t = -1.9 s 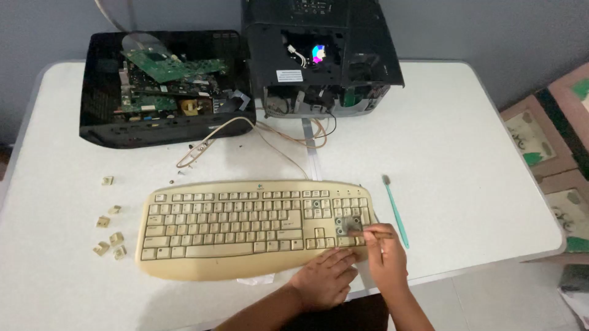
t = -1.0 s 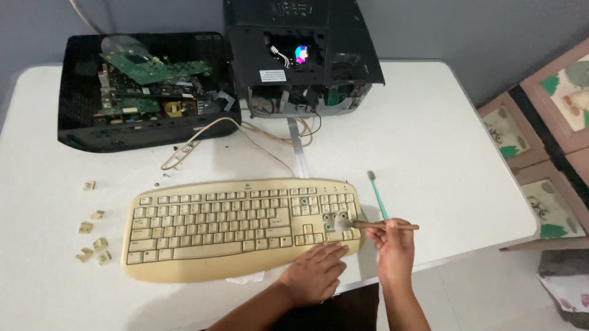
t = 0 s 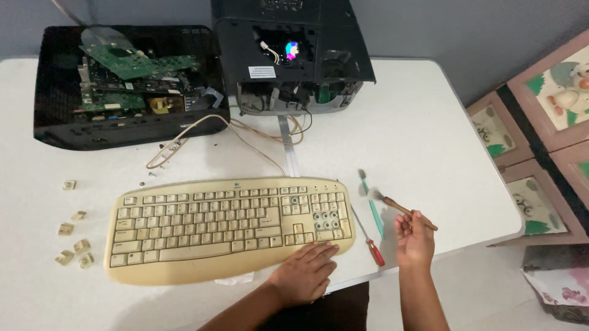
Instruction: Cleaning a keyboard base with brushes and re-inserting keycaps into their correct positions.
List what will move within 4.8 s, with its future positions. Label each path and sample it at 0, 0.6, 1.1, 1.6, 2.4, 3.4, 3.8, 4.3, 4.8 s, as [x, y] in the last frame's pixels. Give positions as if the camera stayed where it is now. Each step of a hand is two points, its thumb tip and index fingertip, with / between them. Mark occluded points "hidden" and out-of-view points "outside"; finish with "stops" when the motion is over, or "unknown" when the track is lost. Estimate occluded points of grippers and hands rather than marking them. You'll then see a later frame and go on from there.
wooden-handled brush: [403, 210] [394, 203] [395, 201] [397, 199] [396, 200] [396, 199] [398, 198] stops
beige keycap: [64, 257] [64, 257] [66, 257] [67, 257] hidden [78, 255] stops
beige keycap: [69, 185] [69, 185] [69, 185] [69, 185] [69, 185] [73, 208] [89, 202] stops
beige keycap: [79, 215] [79, 215] [79, 215] [79, 215] [79, 215] [79, 215] [79, 215] [88, 213] [95, 211]
left hand: [328, 280]/[333, 265] [331, 281]/[341, 273] [49, 260]/[41, 242] [73, 265]/[60, 245] [68, 215]/[66, 200] [64, 210]/[72, 199] [83, 225]/[82, 219] [94, 218]/[89, 206] [81, 203]/[83, 187]
right hand: [418, 212]/[412, 213] [396, 216]/[403, 212] [396, 216]/[400, 216] [401, 212]/[405, 212] [398, 213]/[402, 212] [389, 195]/[394, 192] [396, 207]/[399, 204] [403, 210]/[408, 209] [401, 212]/[406, 209]

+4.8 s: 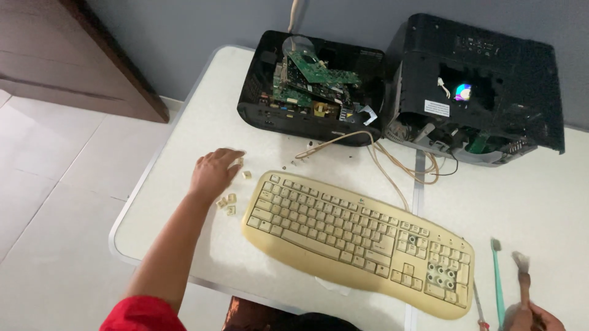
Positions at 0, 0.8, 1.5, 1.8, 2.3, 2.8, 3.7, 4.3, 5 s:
red-handled screwdriver: [480, 309] [480, 309] [472, 293] [479, 291] [484, 289] [509, 283] stops
beige keycap: [222, 202] [222, 202] [364, 263] [373, 279] [384, 277] [400, 290] [441, 285] [424, 264] [433, 267]
left hand: [239, 165]/[242, 153] [224, 208]/[220, 193] [365, 273]/[369, 254] [376, 285]/[380, 270] [388, 286]/[392, 270] [400, 295]/[411, 275] [405, 286]/[411, 270] [413, 282]/[423, 265] [410, 284]/[422, 267]
right hand: [520, 303]/[528, 302] [520, 307]/[526, 304] [472, 323]/[473, 311] [473, 320]/[471, 307] [474, 320]/[472, 306] [455, 321]/[456, 308] [440, 297]/[445, 282] [430, 273]/[428, 260] [435, 273]/[436, 261]

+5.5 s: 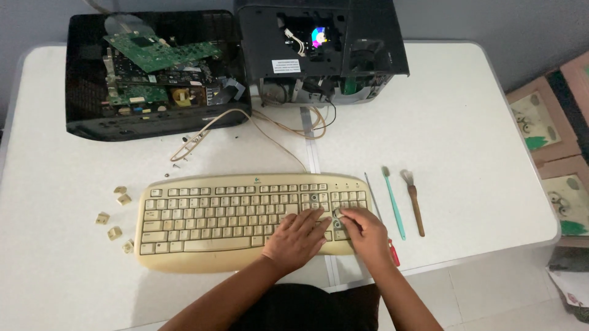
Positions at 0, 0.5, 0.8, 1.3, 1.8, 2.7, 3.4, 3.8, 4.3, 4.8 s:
right hand: [341, 219]/[339, 211] [346, 224]/[338, 214] [345, 221]/[339, 213] [344, 224]/[339, 217] [345, 228]/[338, 217] [348, 246]/[343, 229] [348, 242]/[341, 224] [347, 244]/[340, 226] [361, 236]/[344, 216] [372, 240]/[357, 222]

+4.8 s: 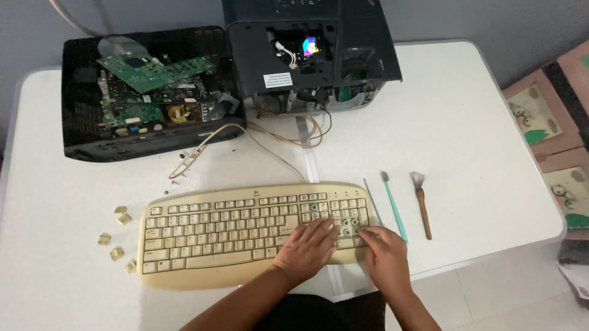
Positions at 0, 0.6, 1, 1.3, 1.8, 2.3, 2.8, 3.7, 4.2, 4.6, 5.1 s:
beige keycap: [121, 210] [121, 210] [121, 210] [121, 210] [121, 210] [122, 217] [121, 216] [230, 247] [120, 251] [118, 244] [106, 237]
beige keycap: [104, 239] [104, 239] [104, 239] [106, 236] [110, 231] hidden hidden [109, 251] stops
left hand: [335, 245]/[338, 226] [331, 249]/[336, 237] [155, 221]/[151, 208] [106, 243]/[96, 227] [108, 238]/[105, 224] [123, 224]/[123, 203] [128, 223]/[123, 207] [228, 249]/[231, 237] [128, 258]/[116, 242] [125, 250]/[119, 239] [105, 239]/[103, 232]
right hand: [373, 245]/[357, 228] [347, 251]/[341, 226] [342, 229]/[336, 217] [341, 226]/[339, 219] [347, 232]/[346, 227] [348, 250]/[345, 244] [349, 252]/[346, 245] [345, 259]/[341, 253] [343, 258]/[339, 252] [348, 254]/[344, 248] [398, 236]/[396, 228]

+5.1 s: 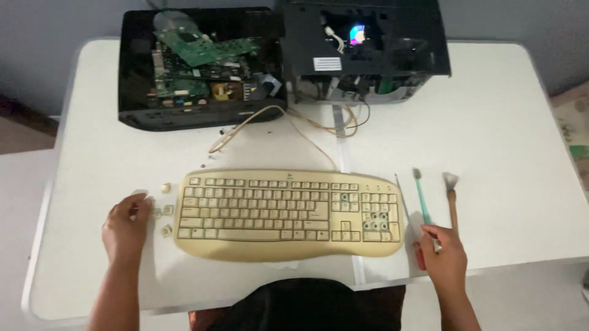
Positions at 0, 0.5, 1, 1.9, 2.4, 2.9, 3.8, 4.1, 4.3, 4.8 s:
teal toothbrush: [422, 200] [424, 205] [418, 201] [349, 253] [363, 261] [361, 255] [359, 246] [389, 221] [381, 211] [372, 212]
beige keycap: [148, 201] [284, 209] [322, 217] [330, 235] [334, 240] [339, 236] [363, 261] [383, 233] [383, 230] [383, 225]
left hand: [146, 203]/[144, 197] [278, 209]/[280, 206] [315, 222]/[315, 207] [327, 243]/[326, 228] [331, 250]/[321, 209] [339, 250]/[318, 198] [358, 258]/[352, 228] [366, 240]/[367, 218] [362, 239]/[365, 215] [362, 237]/[366, 217]
right hand: [425, 237]/[424, 228] [426, 227]/[426, 221] [428, 227]/[422, 223] [364, 278]/[356, 254] [373, 286]/[355, 264] unknown

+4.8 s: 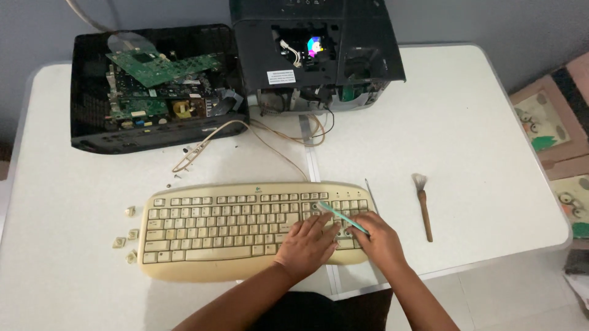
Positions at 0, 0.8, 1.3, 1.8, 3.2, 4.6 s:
teal toothbrush: [345, 218] [368, 210] [343, 219] [342, 217] [338, 220] [365, 211]

